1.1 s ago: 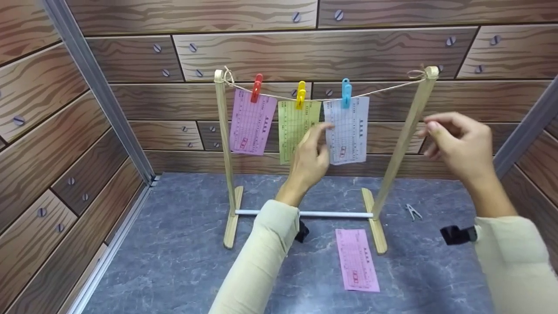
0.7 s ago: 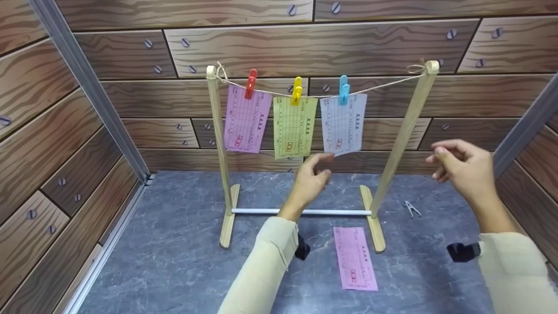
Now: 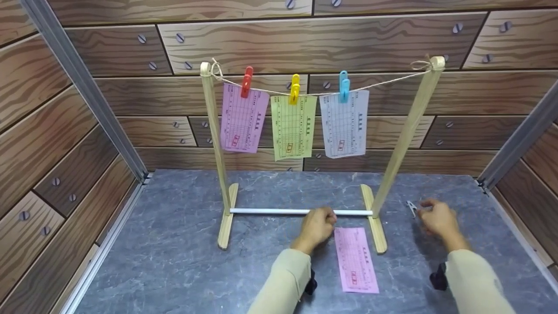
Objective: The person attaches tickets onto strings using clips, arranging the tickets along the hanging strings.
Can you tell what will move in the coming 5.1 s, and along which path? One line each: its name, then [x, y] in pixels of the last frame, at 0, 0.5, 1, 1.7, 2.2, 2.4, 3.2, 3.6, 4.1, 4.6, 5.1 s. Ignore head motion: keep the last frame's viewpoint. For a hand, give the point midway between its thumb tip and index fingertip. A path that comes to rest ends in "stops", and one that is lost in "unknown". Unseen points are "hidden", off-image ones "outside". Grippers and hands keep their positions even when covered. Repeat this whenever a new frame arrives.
pink paper ticket: [357, 260] [357, 259] [359, 260] [359, 260] [355, 258] [354, 259] [356, 240] [360, 210] [384, 168] [403, 125] [405, 120]
gray clothespin clip: [412, 208] [414, 209] [415, 210] [417, 215] [421, 224] [422, 225] [432, 182] [430, 169] [432, 151] [448, 126] [450, 121]
left hand: [338, 223] [342, 235] [342, 238] [344, 237] [341, 232] [339, 233] [350, 206] [353, 180] [370, 140] [383, 97] [386, 89]
right hand: [423, 208] [423, 215] [422, 219] [425, 223] [432, 224] [433, 223] [434, 179] [433, 165] [434, 148] [448, 125] [450, 118]

